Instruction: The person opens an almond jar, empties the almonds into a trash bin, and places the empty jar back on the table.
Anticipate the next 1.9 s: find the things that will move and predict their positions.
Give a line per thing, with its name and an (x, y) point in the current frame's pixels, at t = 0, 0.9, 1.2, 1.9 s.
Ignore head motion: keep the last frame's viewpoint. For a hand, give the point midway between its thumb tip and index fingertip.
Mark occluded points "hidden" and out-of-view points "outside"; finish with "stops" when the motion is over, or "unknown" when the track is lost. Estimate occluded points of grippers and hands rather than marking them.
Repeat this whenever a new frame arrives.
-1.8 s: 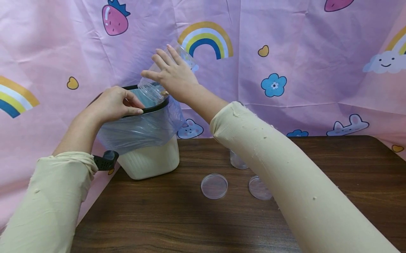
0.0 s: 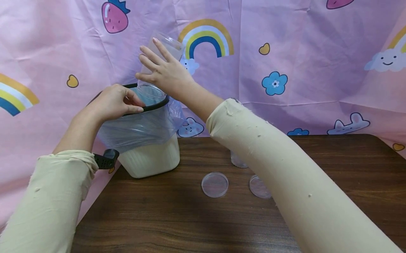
tall clear plastic jar: (159, 67) (161, 58) (158, 68) hidden

